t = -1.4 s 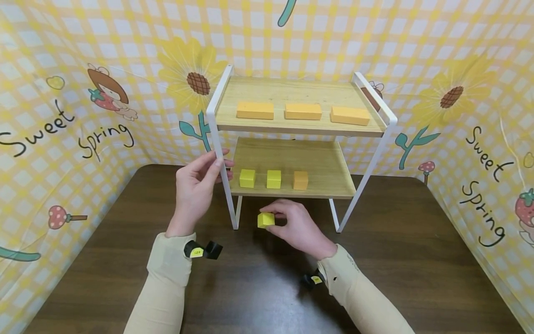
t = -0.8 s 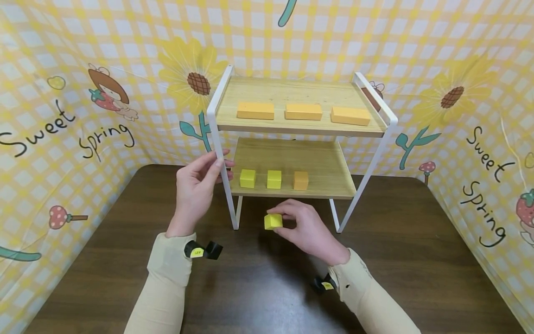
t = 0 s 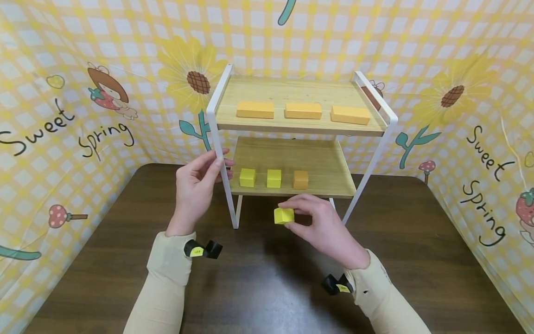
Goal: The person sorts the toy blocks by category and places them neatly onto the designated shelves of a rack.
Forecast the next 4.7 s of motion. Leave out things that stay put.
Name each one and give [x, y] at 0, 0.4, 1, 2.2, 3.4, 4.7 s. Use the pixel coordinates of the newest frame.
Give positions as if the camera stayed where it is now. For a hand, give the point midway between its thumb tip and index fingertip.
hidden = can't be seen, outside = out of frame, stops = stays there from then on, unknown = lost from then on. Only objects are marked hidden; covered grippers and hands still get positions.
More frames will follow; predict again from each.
yellow cube block: [284, 216] [293, 209] [307, 199] [325, 182] [327, 181] [329, 179]
right hand: [273, 215] [283, 208] [298, 199] [315, 182] [318, 177] [362, 168]

